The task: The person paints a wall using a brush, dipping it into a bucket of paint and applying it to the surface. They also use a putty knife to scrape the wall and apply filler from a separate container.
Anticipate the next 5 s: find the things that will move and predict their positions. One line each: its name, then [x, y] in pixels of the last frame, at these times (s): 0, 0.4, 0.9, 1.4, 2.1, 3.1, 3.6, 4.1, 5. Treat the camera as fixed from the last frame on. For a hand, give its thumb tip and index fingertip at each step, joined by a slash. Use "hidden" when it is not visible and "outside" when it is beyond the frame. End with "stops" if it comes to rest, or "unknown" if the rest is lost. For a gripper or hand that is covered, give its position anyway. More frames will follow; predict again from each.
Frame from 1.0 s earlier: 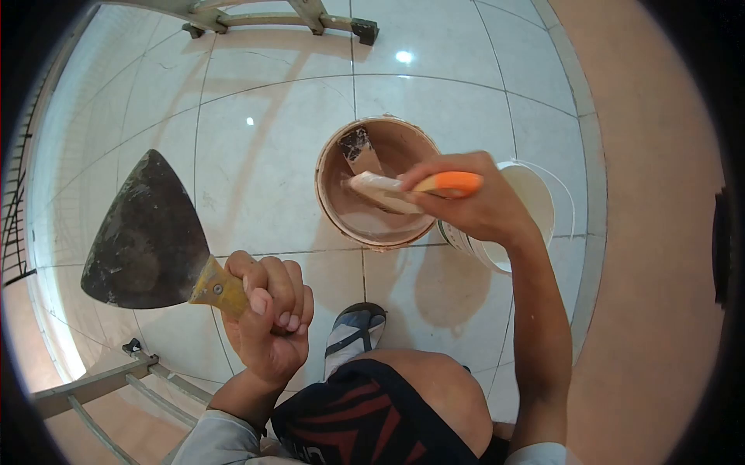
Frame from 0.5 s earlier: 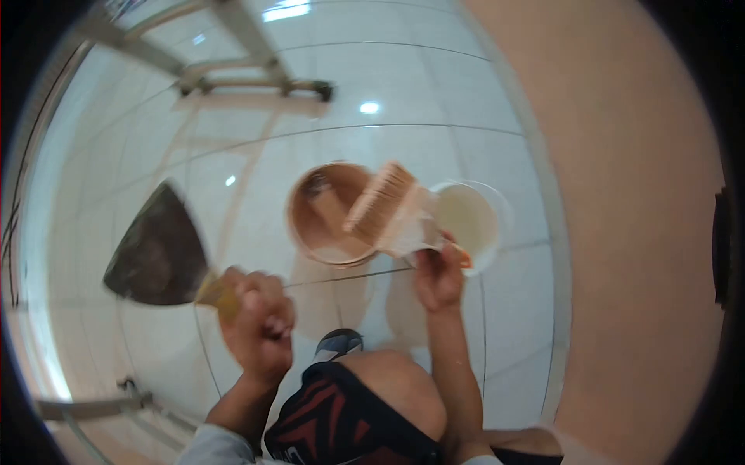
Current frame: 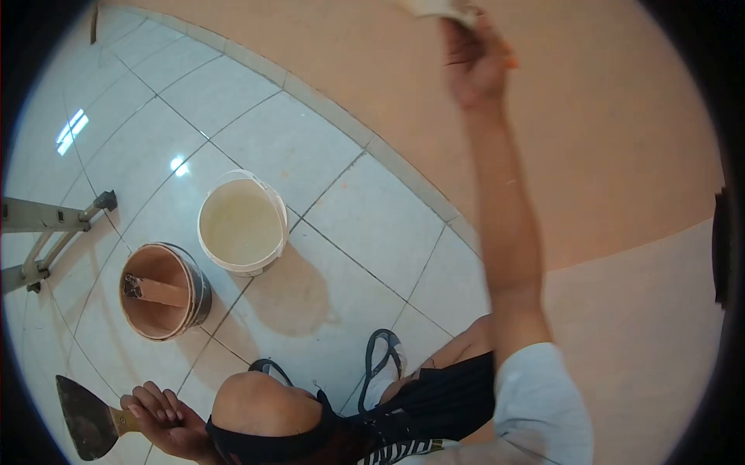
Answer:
paintbrush with orange handle: [456, 14] [478, 116] [484, 98] [540, 41] [492, 35] [387, 108] outside [463, 51] [551, 38]
wide putty knife with yellow handle: [95, 421] [109, 393] [116, 362] [117, 348] [119, 344] [118, 343] [123, 328] [120, 339] [119, 352]
left hand: [129, 403]/[146, 411] [148, 384]/[162, 388] [158, 357]/[171, 366] [160, 346]/[170, 355] [161, 346]/[170, 353] [162, 349]/[168, 354] [165, 334]/[171, 338] [166, 341]/[173, 348] [165, 356]/[171, 360]
right hand: [487, 24]/[473, 12] [485, 117]/[483, 111] [486, 110]/[485, 102] [535, 56]/[531, 47] [487, 48]/[488, 46] [381, 114]/[385, 111] outside [466, 51]/[468, 51] [542, 50]/[543, 42]

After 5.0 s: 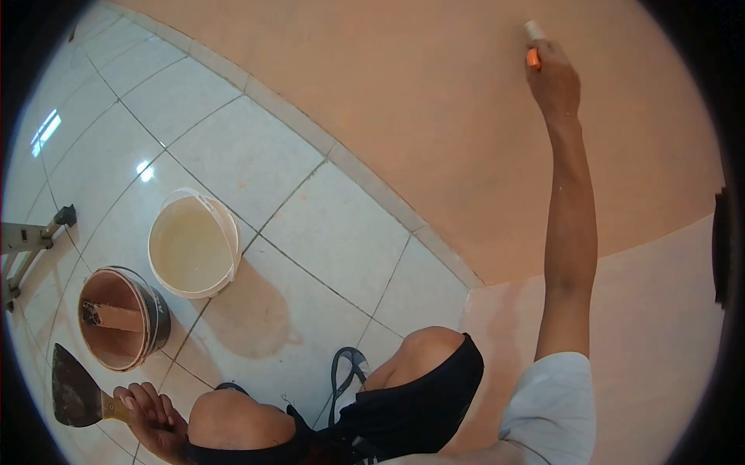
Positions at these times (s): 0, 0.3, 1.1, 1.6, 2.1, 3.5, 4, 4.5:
paintbrush with orange handle: [534, 44] [416, 146] [384, 206] [452, 168] [412, 172] [491, 196] [418, 222] [497, 234]
wide putty knife with yellow handle: [83, 394] [84, 398] [89, 396] [95, 387] [96, 388] [98, 384] [88, 387] [61, 365]
left hand: [125, 397]/[132, 400] [128, 403]/[133, 406] [130, 399]/[139, 406] [135, 389]/[144, 396] [136, 389]/[144, 396] [135, 381]/[146, 392] [126, 381]/[137, 395] [104, 373]/[105, 380]
right hand: [524, 57]/[525, 49] [411, 159]/[414, 157] [384, 214]/[385, 210] [440, 187]/[437, 179] [411, 186]/[408, 180] [483, 213]/[481, 203] [421, 232]/[418, 227] [485, 251]/[486, 243]

